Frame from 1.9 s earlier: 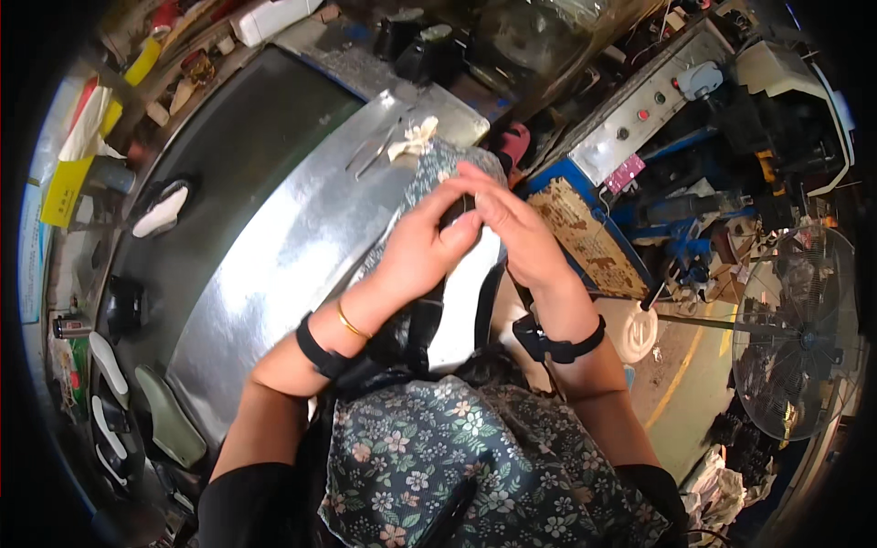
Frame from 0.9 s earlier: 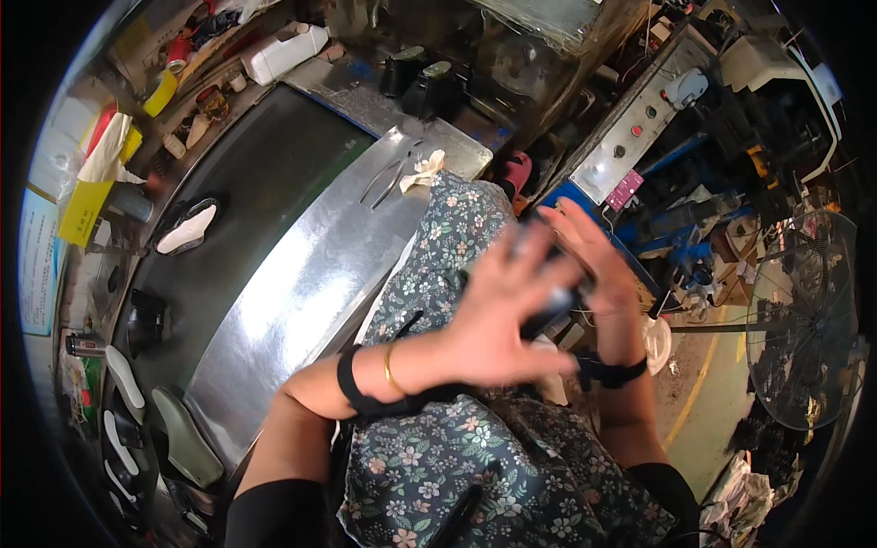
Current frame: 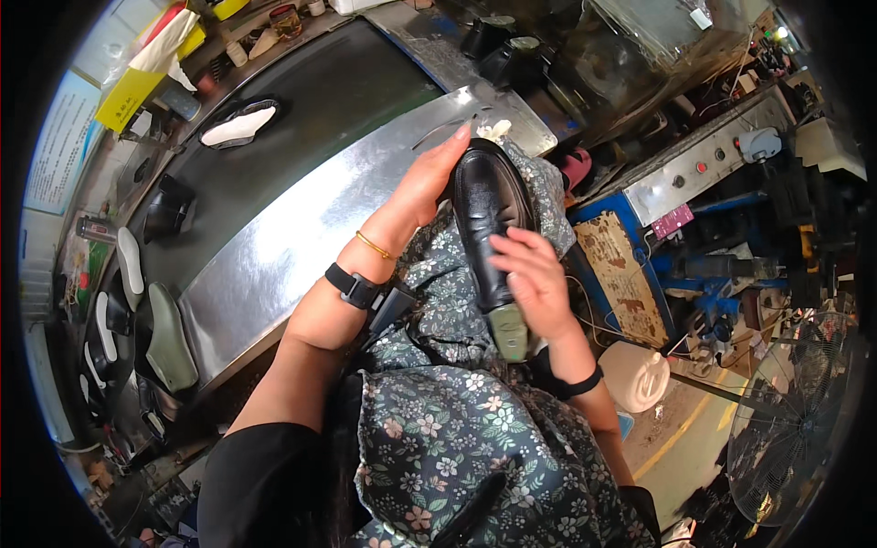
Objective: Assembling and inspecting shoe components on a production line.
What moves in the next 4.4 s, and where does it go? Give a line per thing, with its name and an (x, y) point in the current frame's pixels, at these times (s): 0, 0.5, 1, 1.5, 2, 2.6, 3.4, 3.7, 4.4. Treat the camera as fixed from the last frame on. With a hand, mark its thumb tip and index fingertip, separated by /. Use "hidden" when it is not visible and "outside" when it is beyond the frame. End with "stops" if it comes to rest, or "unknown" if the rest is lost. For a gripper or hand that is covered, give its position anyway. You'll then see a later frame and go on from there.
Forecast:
black leather shoe on green last: (493, 236) (515, 235) (590, 165) (544, 77) stops
black leather shoe on green last: (240, 125) (240, 125) (240, 125) (240, 125) (276, 64) hidden (560, 249) (550, 248) (587, 256)
left hand: (468, 126)/(491, 150) (491, 125)/(505, 156) (332, 232)/(340, 226) (300, 156)/(304, 122) (300, 114)/(304, 86) (301, 284)/(289, 200) (510, 216)/(517, 174) (515, 200)/(528, 175) (568, 184)/(562, 176)
right hand: (506, 278)/(490, 258) (495, 350)/(548, 284) (649, 190)/(628, 182) (567, 134)/(558, 135) (564, 332)/(565, 326) (593, 239)/(612, 174) (528, 236)/(555, 194) (561, 224)/(566, 205) (589, 193)/(595, 190)

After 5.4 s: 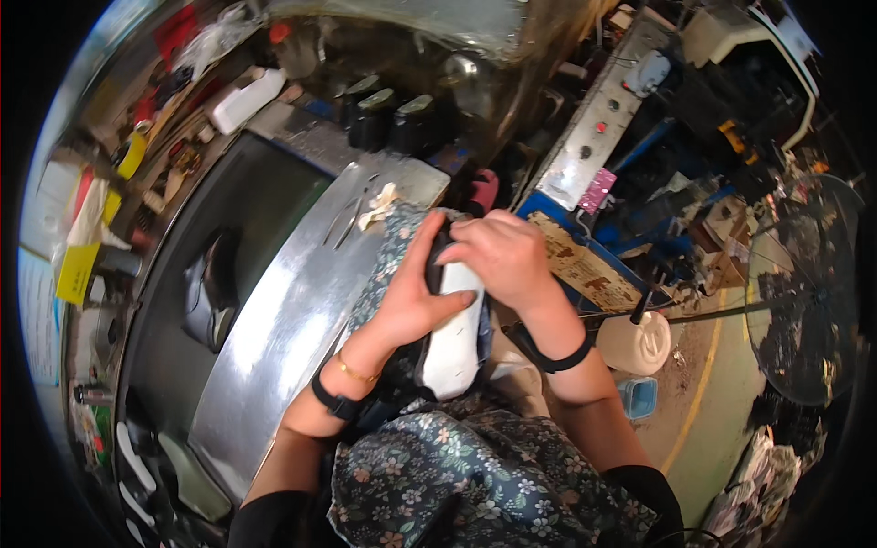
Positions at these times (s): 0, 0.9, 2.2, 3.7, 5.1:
black leather shoe on green last: (455, 315) (442, 318) (409, 335) (397, 331) (452, 135)
left hand: (465, 300)/(433, 218) (457, 282)/(443, 207) (386, 272)/(370, 269) (441, 269)/(442, 235) (388, 146)/(349, 120)
right hand: (446, 263)/(463, 241) (470, 312)/(477, 282) (418, 328)/(443, 274) (457, 254)/(428, 237) (445, 181)/(470, 140)

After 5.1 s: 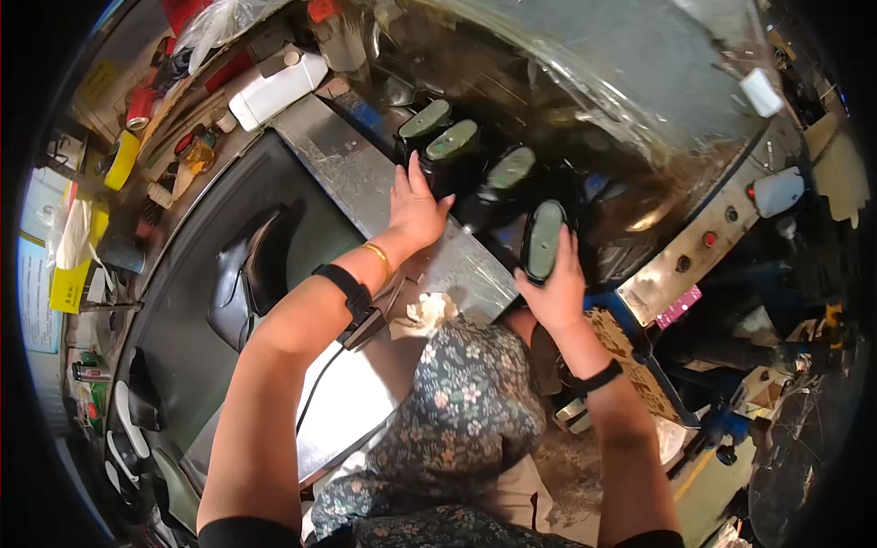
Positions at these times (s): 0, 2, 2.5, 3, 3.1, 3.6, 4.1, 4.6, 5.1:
black leather shoe on green last: (548, 242) (537, 211) stops
black leather shoe on green last: (249, 277) (453, 442) (476, 431) (483, 427) (482, 418) (481, 429) (465, 431) (468, 418) (473, 415)
left hand: (452, 198)/(403, 151) (462, 522)/(462, 474) (480, 490)/(481, 430) (486, 476)/(490, 415) (481, 468)/(486, 399) (476, 476)/(482, 408) (440, 489)/(443, 425) (467, 455)/(465, 398) (454, 456)/(466, 396)
right hand: (517, 275)/(563, 227) (472, 507)/(497, 471) (502, 484)/(510, 450) (498, 493)/(505, 452) (500, 488)/(501, 449) (493, 504)/(500, 466) (486, 513)/(487, 492) (480, 468)/(499, 438) (473, 479)/(501, 435)

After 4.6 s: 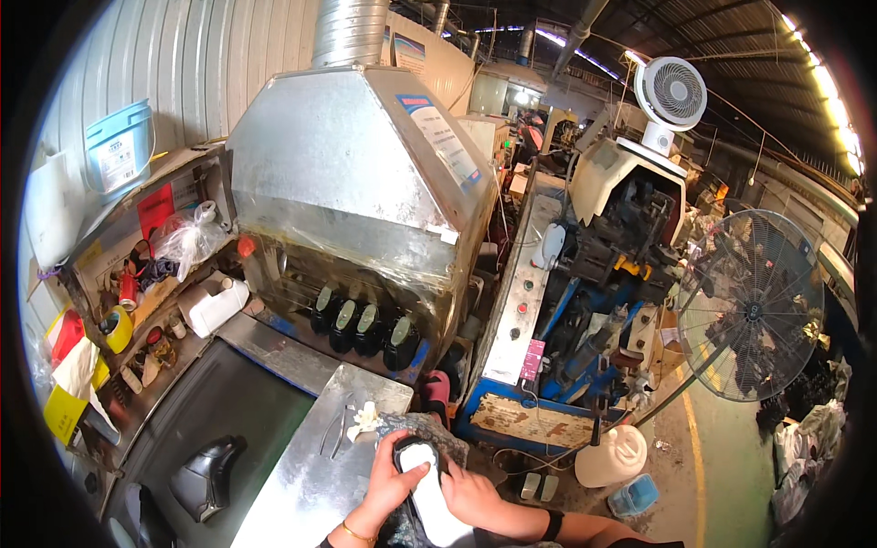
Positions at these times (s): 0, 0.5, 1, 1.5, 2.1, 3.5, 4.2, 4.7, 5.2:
black leather shoe on green last: (432, 493) (441, 497) (430, 500) (429, 504) (423, 492) (423, 504) (480, 490) (392, 468) (300, 318)
left hand: (425, 468)/(405, 437) (414, 459)/(402, 424) (403, 489)/(389, 468) (385, 433)/(410, 421) (418, 444)/(420, 427) (413, 523)/(399, 516) outside/(455, 517) (311, 478)/(308, 469) (327, 489)/(322, 477)
right hand: (442, 480)/(444, 464) (446, 497)/(446, 464) (437, 509)/(449, 471) (447, 520)/(454, 476) (422, 440)/(408, 435) (412, 422)/(408, 438) (540, 406)/(504, 427) (475, 433)/(452, 434) (309, 351)/(312, 333)

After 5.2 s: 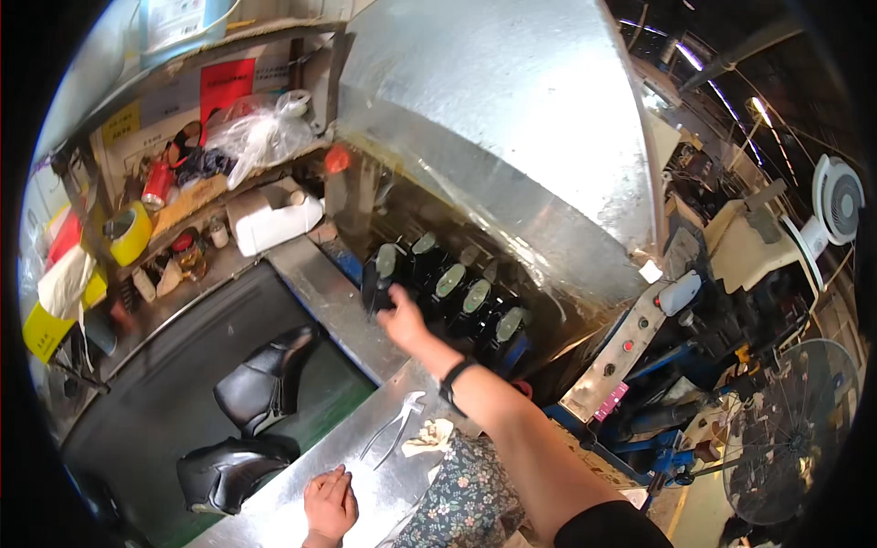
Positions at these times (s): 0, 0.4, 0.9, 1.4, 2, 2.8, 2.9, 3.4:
black leather shoe on green last: (265, 382) (265, 382) (279, 362) (443, 523) outside (489, 526) (487, 527) (488, 536)
left hand: (350, 494)/(349, 480) (324, 410)/(317, 376) (312, 371)/(306, 336) outside outside/(529, 517) (483, 479)/(492, 487) (482, 480)/(492, 487) (489, 530)/(477, 495)
right hand: (379, 318)/(389, 295) (493, 527)/(487, 510) (479, 537)/(484, 532) (540, 478)/(534, 449) outside outside/(510, 537) outside/(508, 536) (501, 545)/(499, 523)

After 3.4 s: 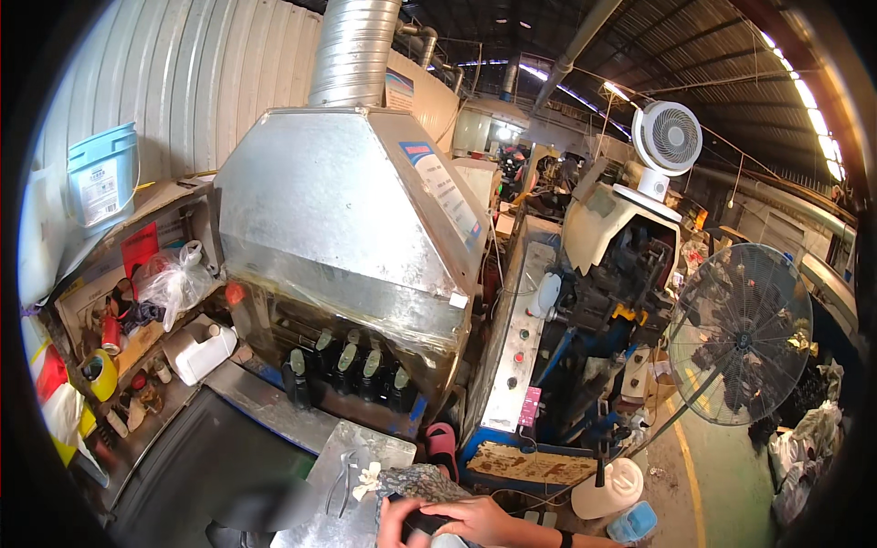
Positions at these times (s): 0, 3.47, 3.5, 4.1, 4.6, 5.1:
black leather shoe on green last: (429, 529) outside outside outside outside outside
left hand: (422, 521)/(402, 497) (444, 490)/(449, 480) (451, 493)/(449, 480) (455, 506)/(457, 490) (446, 495)/(452, 479) (516, 519)/(505, 504)
right hand: (437, 530)/(427, 513) (488, 512)/(468, 502) (490, 504)/(465, 495) (467, 504)/(451, 498) (478, 505)/(470, 487) (568, 515)/(531, 499)

